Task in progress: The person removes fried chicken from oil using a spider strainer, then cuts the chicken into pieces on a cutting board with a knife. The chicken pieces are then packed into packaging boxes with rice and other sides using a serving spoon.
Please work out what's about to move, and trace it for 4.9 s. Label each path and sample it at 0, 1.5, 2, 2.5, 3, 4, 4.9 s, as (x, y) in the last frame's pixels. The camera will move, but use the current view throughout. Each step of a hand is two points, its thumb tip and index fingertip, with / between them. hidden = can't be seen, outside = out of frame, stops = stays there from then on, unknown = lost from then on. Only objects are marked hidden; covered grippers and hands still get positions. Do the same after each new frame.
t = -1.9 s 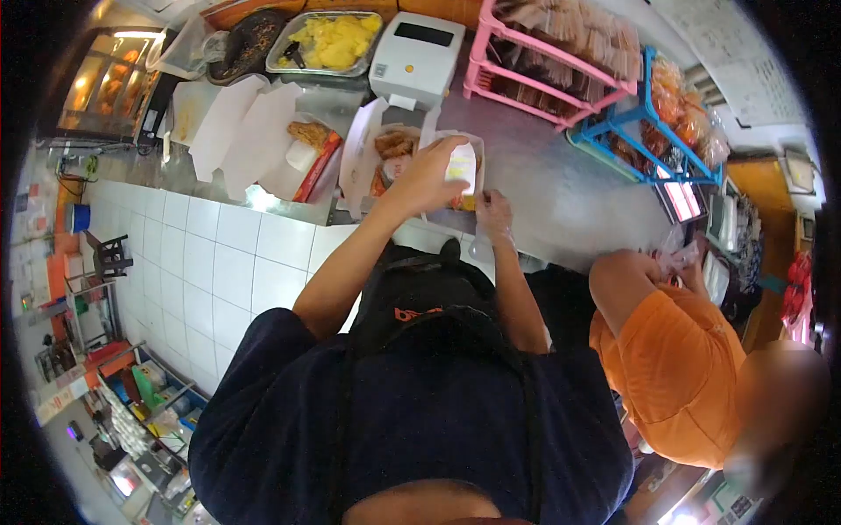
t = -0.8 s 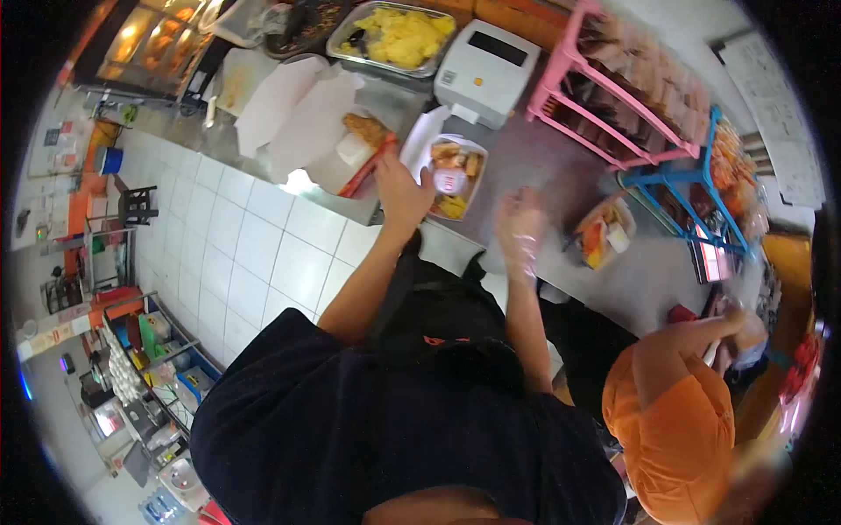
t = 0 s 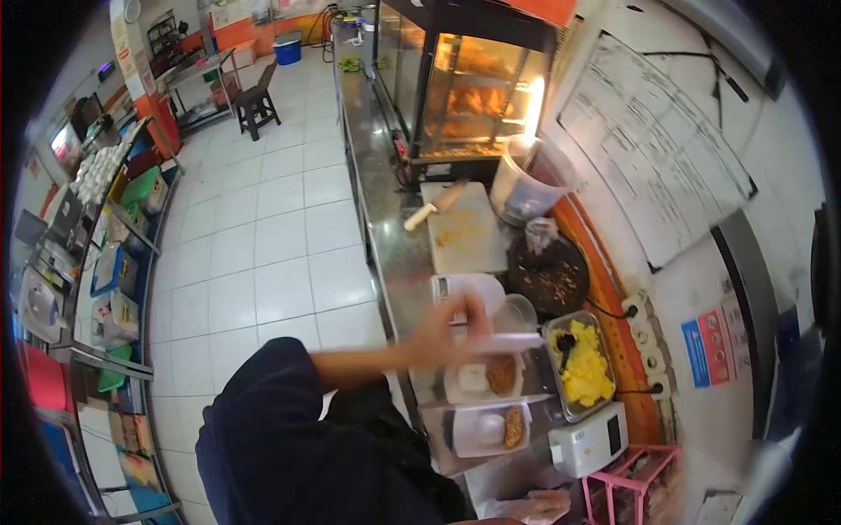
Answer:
white order receipt with yellow highlights: hidden (473, 56) (504, 76) (579, 137) (602, 264) (552, 454) outside
left hand: (483, 321)/(474, 320) (456, 75)/(477, 49) (483, 96)/(510, 67) (552, 162)/(583, 130) (570, 277)/(608, 247) (520, 461)/(562, 449) outside
right hand: (561, 478)/(568, 475) (456, 288)/(468, 288) (470, 311)/(481, 311) (524, 397)/(526, 398) (507, 435)/(506, 439) (469, 508)/(471, 510) outside

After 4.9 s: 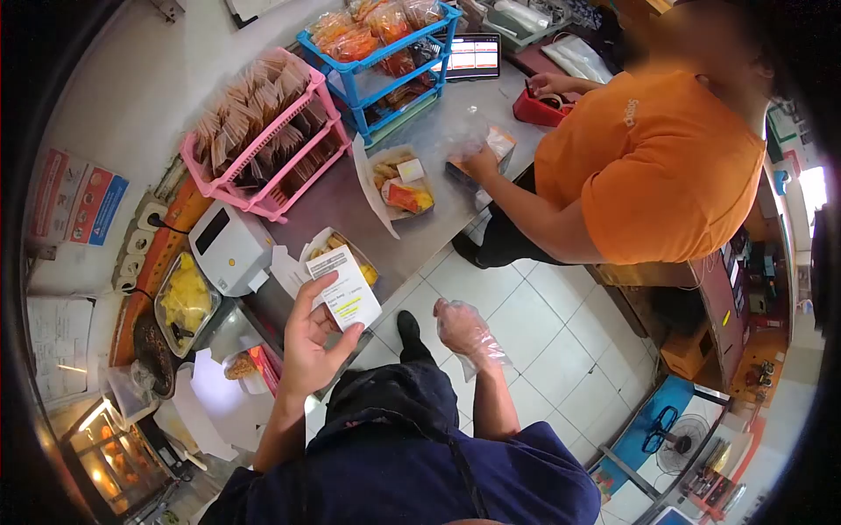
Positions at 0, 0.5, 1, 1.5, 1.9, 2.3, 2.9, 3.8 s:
white order receipt with yellow highlights: (344, 289) (280, 244) (204, 340) (167, 403) (171, 410) (202, 389) (291, 360) outside
golden fried chicken piece: (239, 366) (239, 366) (239, 366) (232, 378) (230, 381) hidden hidden (219, 384)
left hand: (359, 330)/(335, 274) (299, 273)/(256, 240) (187, 411)/(167, 415) (176, 407)/(156, 404) (183, 414)/(160, 410) (214, 394)/(185, 388) (299, 370)/(280, 356) outside
right hand: (447, 315)/(445, 313) (432, 301)/(437, 300) (262, 391)/(261, 382) (247, 380)/(244, 379) (240, 380)/(239, 373) (248, 380)/(246, 373) (295, 347)/(294, 342) (220, 378)/(213, 368)

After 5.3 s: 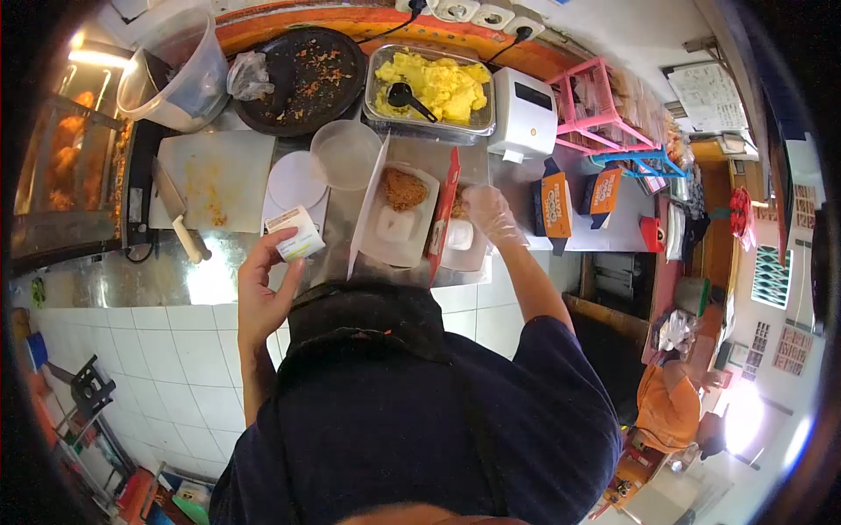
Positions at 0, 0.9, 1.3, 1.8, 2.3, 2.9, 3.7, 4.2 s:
white order receipt with yellow highlights: (296, 234) (258, 250) (238, 252) (235, 252) (263, 259) (298, 267) (299, 289) (387, 306)
golden fried chicken piece: (460, 205) hidden hidden hidden (461, 222) stops
left hand: (299, 262)/(293, 232) (267, 279)/(257, 248) (251, 278)/(240, 249) (249, 277)/(237, 250) (277, 287)/(264, 258) (311, 294)/(297, 264) (308, 317)/(290, 277) (386, 346)/(385, 288)
right hand: (466, 202)/(468, 198) (399, 198)/(402, 183) (408, 181)/(407, 173) (416, 190)/(410, 181) (412, 183)/(412, 181) (382, 178)/(381, 172) (419, 179)/(422, 184) (475, 367)/(486, 348)

